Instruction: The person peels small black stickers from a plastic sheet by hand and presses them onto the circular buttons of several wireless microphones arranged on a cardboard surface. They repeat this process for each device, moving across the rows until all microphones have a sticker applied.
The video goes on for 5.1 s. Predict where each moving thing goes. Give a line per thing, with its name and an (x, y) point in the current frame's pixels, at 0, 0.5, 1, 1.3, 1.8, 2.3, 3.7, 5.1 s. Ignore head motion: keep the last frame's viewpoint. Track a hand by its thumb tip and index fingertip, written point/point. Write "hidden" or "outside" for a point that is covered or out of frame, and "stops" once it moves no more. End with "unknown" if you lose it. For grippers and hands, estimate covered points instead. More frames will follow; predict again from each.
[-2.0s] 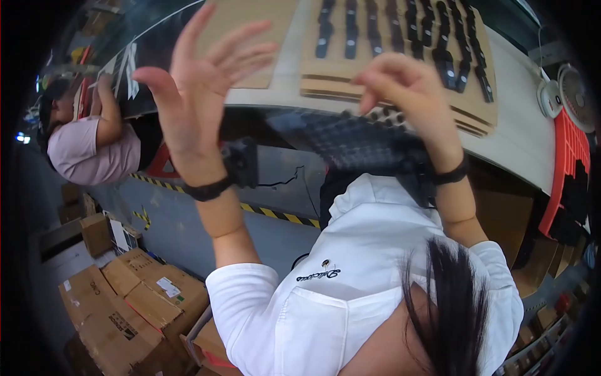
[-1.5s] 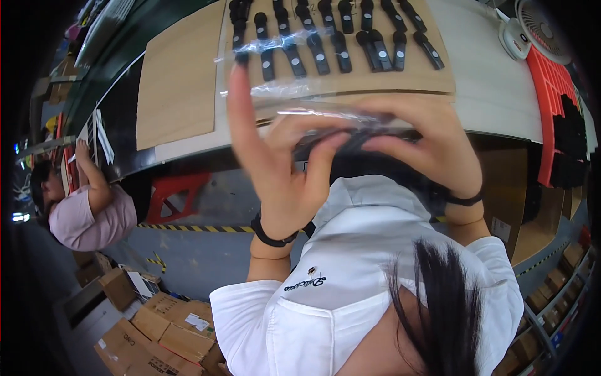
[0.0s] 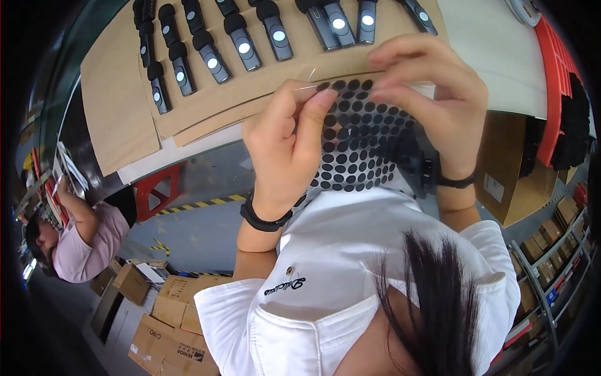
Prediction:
clear plastic sheet of black round stickers: (357, 136) (362, 123) (374, 120) (389, 120) (485, 121) (481, 111) (429, 110) (381, 198)
left hand: (325, 92)/(320, 97) (331, 84)/(330, 81) (358, 82)/(351, 77) (377, 84)/(373, 77) (469, 111)/(467, 110) (464, 104)/(462, 97) (416, 98)/(412, 97) (363, 133)/(358, 144)
right hand: (375, 88)/(381, 78) (374, 75)/(377, 67) (378, 84)/(386, 53) (406, 90)/(444, 43) (453, 31)/outside (438, 28)/(458, 1) (397, 33)/(398, 23) (402, 158)/(401, 137)

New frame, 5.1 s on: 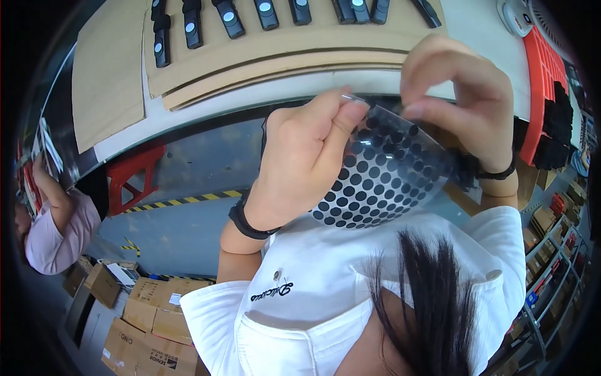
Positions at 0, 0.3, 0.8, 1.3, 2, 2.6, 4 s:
clear plastic sheet of black round stickers: (376, 169) (382, 155) (388, 117) (401, 103) (372, 112) (364, 110) (334, 102)
left hand: (358, 100)/(349, 117) (368, 89)/(361, 85) (383, 80)/(375, 82) (388, 82)/(382, 77) (368, 87)/(350, 86) (346, 94)/(336, 90) (287, 51)/(296, 63)
right hand: (398, 127)/(400, 101) (384, 108)/(387, 66) (399, 14)/outside (370, 14)/outside (352, 15)/outside (342, 14)/(338, 5) (364, 65)/(366, 53)

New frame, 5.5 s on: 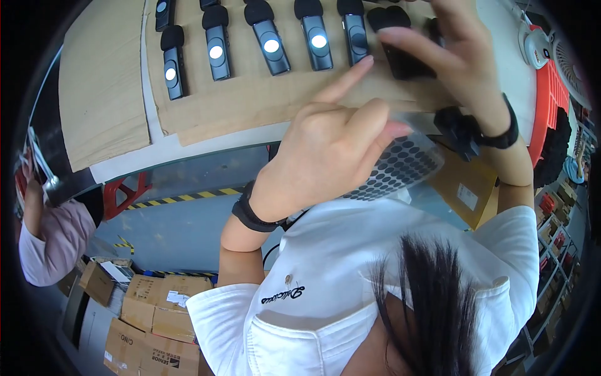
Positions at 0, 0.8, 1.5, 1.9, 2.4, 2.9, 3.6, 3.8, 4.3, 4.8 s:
clear plastic sheet of black round stickers: (393, 166) (367, 147) (360, 147) (374, 149) (375, 143) (371, 150) (350, 140) (347, 140) (344, 146) (332, 162)
left hand: (387, 125)/(377, 125) (331, 104)/(328, 101) (336, 100)/(330, 99) (356, 118)/(347, 113) (360, 115)/(350, 112) (354, 127)/(343, 123) (329, 113)/(320, 108) (328, 110)/(319, 106) (331, 105)/(320, 99) (318, 111)/(308, 113)
right hand: (382, 48)/(377, 8) (378, 110)/(373, 88) (350, 107)/(355, 75) (360, 31)/outside (333, 41)/outside (328, 18)/outside (289, 47)/(291, 38) (299, 45)/(301, 36) (305, 61)/(290, 39) (322, 115)/(319, 98)

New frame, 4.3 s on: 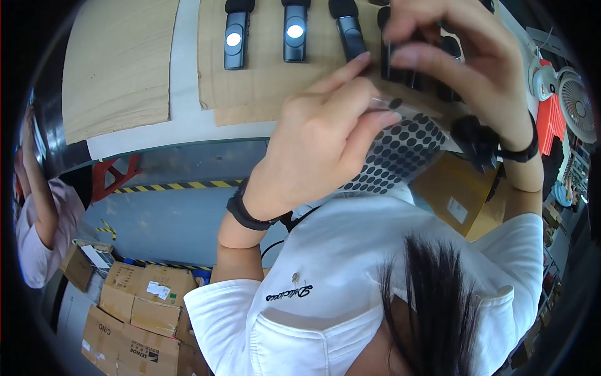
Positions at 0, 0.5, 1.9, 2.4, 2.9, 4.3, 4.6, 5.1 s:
clear plastic sheet of black round stickers: (393, 152) (391, 166) (358, 151) (355, 155) (319, 159) (302, 164) (354, 142) (446, 153)
left hand: (385, 112)/(377, 105) (379, 116)/(368, 116) (344, 105)/(339, 101) (345, 105)/(339, 103) (294, 111)/(286, 116) (256, 104)/(257, 103) (285, 86)/(264, 83) (439, 90)/(439, 90)
right hand: (387, 69)/(385, 45) (397, 123)/(400, 107) (311, 26)/outside (316, 28)/outside (260, 44)/(262, 33) (350, 79)/(311, 11) (402, 105)/(396, 60) (470, 116)/(467, 98)

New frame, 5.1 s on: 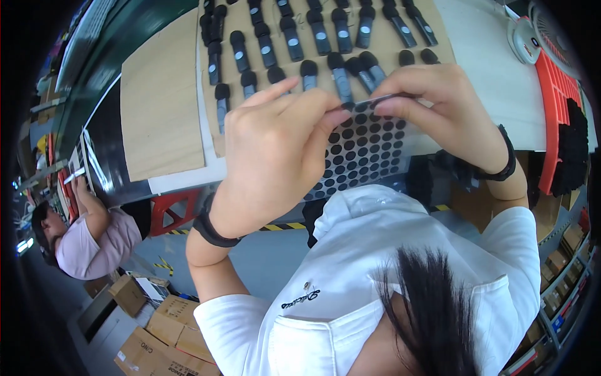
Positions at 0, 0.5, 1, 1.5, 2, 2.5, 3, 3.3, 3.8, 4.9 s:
clear plastic sheet of black round stickers: (362, 150) (406, 128) (423, 104) (426, 108) (427, 111) (441, 119) (425, 117) (426, 114) (434, 114) (443, 120)
left hand: (330, 107)/(330, 107) (384, 90)/(375, 89) (407, 84)/(406, 69) (412, 76)/(411, 67) (403, 75)/(403, 69) (410, 85)/(410, 88) (420, 93)/(414, 93) (415, 94)/(407, 94) (424, 98)/(412, 97) (421, 96)/(416, 94)
right hand: (372, 112)/(372, 98) (436, 84)/(440, 74) (445, 86)/(445, 59) (457, 84)/(451, 65) (452, 75)/(460, 51) (462, 86)/(475, 42) (409, 37)/(412, 3) (408, 38)/(421, 12) (428, 15)/(432, 1) (424, 20)/(426, 10)

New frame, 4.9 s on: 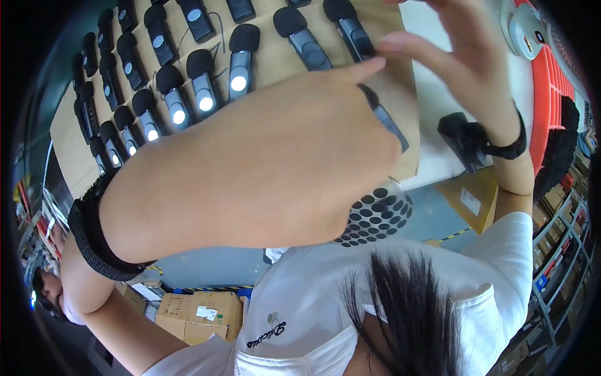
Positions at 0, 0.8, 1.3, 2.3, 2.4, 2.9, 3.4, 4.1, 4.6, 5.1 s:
clear plastic sheet of black round stickers: (371, 214) (284, 312) (269, 240) (253, 235) (242, 222) (253, 197) (239, 209) (240, 225) (240, 213) (244, 214)
left hand: (343, 169)/(334, 172) (285, 282)/(295, 266) (262, 188)/(248, 189) (213, 200)/(215, 196) (193, 200)/(196, 188) (218, 182)/(214, 162) (208, 185)/(204, 176) (228, 200)/(217, 204) (225, 190)/(214, 199) (229, 194)/(214, 202)
right hand: (362, 17)/outside (327, 318)/(318, 301) (268, 72)/(266, 64) (288, 157)/(229, 85) (295, 204)/(249, 130) (291, 153)/(263, 139) (271, 173)/(239, 132) (194, 95)/(155, 54) (209, 91)/(180, 49) (196, 86)/(151, 65)

